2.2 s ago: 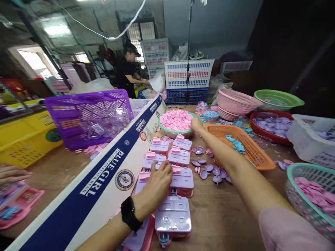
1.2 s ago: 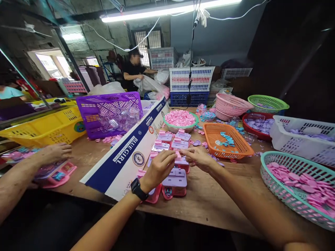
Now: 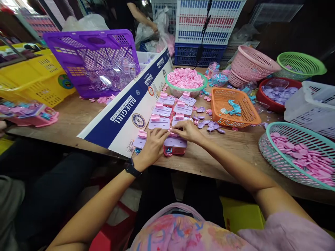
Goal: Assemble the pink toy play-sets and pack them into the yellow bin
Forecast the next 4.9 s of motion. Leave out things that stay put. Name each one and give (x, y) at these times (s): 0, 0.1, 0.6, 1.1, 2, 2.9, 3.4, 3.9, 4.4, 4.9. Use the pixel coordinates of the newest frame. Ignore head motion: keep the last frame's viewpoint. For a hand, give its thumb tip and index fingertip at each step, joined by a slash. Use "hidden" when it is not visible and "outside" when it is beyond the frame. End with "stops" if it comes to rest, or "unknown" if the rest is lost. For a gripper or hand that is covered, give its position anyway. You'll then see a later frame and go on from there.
pink toy case with lilac lid: (175, 144) (175, 144) (175, 144) (175, 144) (189, 143) stops
small pink plastic piece: (172, 132) (172, 132) (173, 133) (171, 133) (185, 134) stops
left hand: (160, 142)/(171, 133) (160, 142)/(172, 133) (161, 142)/(172, 133) (161, 144)/(171, 133) (190, 148)/(189, 135) (188, 147)/(188, 135) (194, 141)/(196, 129) (225, 110)/(230, 111) (220, 118)/(221, 116) (224, 108)/(229, 107)
right hand: (167, 129)/(169, 132) (167, 130)/(169, 132) (169, 129)/(169, 133) (168, 130)/(167, 134) (206, 139)/(207, 133) (204, 104)/(201, 101) (228, 111)/(226, 109) (230, 110)/(229, 101) (238, 121)/(236, 120) (228, 123)/(228, 123)

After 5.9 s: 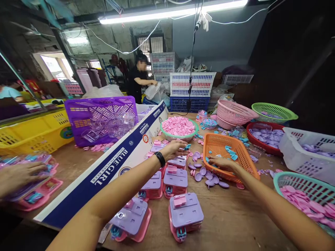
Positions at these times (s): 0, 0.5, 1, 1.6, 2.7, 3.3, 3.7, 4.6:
small blue plastic piece: (187, 146) (187, 145) (183, 144) (183, 140) (186, 142) hidden hidden hidden
small blue plastic piece: hidden (211, 161) hidden hidden hidden (169, 138) (164, 142) hidden
left hand: (188, 146)/(187, 144) (187, 144)/(187, 142) (184, 142)/(183, 141) (184, 141)/(180, 139) (183, 148)/(186, 147) (171, 140)/(168, 139) (160, 146)/(163, 145) (165, 147)/(168, 142)
right hand: (208, 163)/(204, 162) (206, 157)/(208, 159) (186, 142)/(187, 143) (184, 140)/(185, 141) (185, 141)/(187, 143) (167, 133)/(169, 139) (167, 142)/(167, 144) (162, 132)/(161, 137)

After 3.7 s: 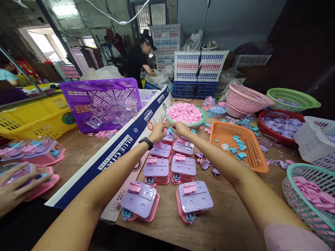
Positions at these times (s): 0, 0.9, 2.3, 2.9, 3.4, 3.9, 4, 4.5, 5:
small blue plastic piece: hidden hidden hidden hidden hidden (240, 138) (241, 138) (232, 140) (191, 142)
small blue plastic piece: hidden hidden hidden hidden hidden hidden hidden (224, 143) (209, 146)
left hand: (166, 134)/(170, 133) (172, 135)/(175, 130) (154, 152)/(167, 150) (157, 150)/(163, 152) (218, 147)/(223, 149) (234, 154)/(232, 154) (232, 154)/(232, 154) (223, 145)/(225, 140) (181, 146)/(190, 147)
right hand: (173, 129)/(173, 132) (169, 119)/(167, 124) (168, 144)/(167, 146) (189, 136)/(185, 134) unknown

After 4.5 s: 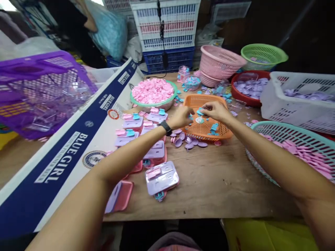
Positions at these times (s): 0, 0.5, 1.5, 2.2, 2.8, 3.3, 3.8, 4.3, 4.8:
small blue plastic piece: (200, 112) (157, 124) hidden (157, 125) stops
small blue plastic piece: (191, 118) (174, 124) (126, 144) (126, 151) (126, 149) (125, 150) stops
small blue plastic piece: hidden hidden hidden hidden hidden hidden (211, 121) (189, 113) (150, 128)
left hand: (190, 120)/(193, 114) (146, 131)/(157, 129) (131, 144)/(127, 119) (109, 167)/(130, 156) (113, 164)/(130, 153) (186, 125)/(192, 127) (210, 127)/(208, 125) (188, 113)/(184, 116) (151, 128)/(148, 132)
right hand: (197, 110)/(198, 113) (157, 123)/(157, 124) (131, 141)/(129, 138) (127, 150)/(131, 149) (128, 149)/(128, 148) (209, 135)/(210, 132) (206, 127)/(207, 123) unknown

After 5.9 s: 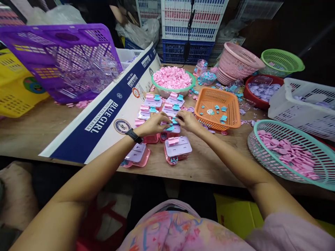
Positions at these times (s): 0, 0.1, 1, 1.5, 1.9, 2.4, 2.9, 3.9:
small blue plastic piece: (170, 128) (166, 126) (141, 141) (138, 144) stops
small blue plastic piece: hidden hidden hidden hidden hidden (215, 107) (193, 136) (186, 133)
left hand: (170, 127)/(171, 127) (166, 123)/(167, 124) (124, 158)/(140, 147) (129, 161)/(138, 143) (130, 158)/(139, 144) (147, 147)/(154, 143) (186, 145)/(192, 131) (177, 145)/(184, 135)
right hand: (176, 120)/(175, 121) (175, 118)/(173, 117) (138, 142)/(140, 144) (139, 141)/(139, 143) (148, 125)/(151, 126) (207, 105)/(211, 108) (191, 125)/(184, 130) (189, 135)/(182, 129)

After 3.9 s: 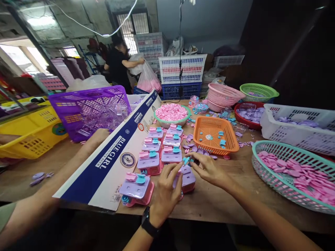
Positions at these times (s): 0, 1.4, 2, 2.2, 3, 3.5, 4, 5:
small blue plastic piece: (186, 161) (186, 168) stops
bunch of lilac toy pans: hidden hidden (195, 148) (193, 152) (197, 164) (179, 159) (154, 184) (156, 193)
lilac toy pan: hidden hidden hidden (202, 155) (216, 168) (193, 181) (178, 181) (178, 182)
left hand: (180, 175)/(184, 163) (178, 179)/(189, 173) (193, 146)/(197, 147) (193, 148)/(197, 151) (194, 162)/(199, 164) (180, 160)/(182, 159) (156, 182)/(157, 178) (157, 190)/(159, 186)
right hand: (190, 162)/(182, 157) (184, 165)/(182, 165) (204, 158)/(201, 150) (204, 160)/(202, 157) (216, 171)/(212, 169) (195, 184)/(189, 182) (186, 186)/(175, 184) (184, 184)/(177, 182)

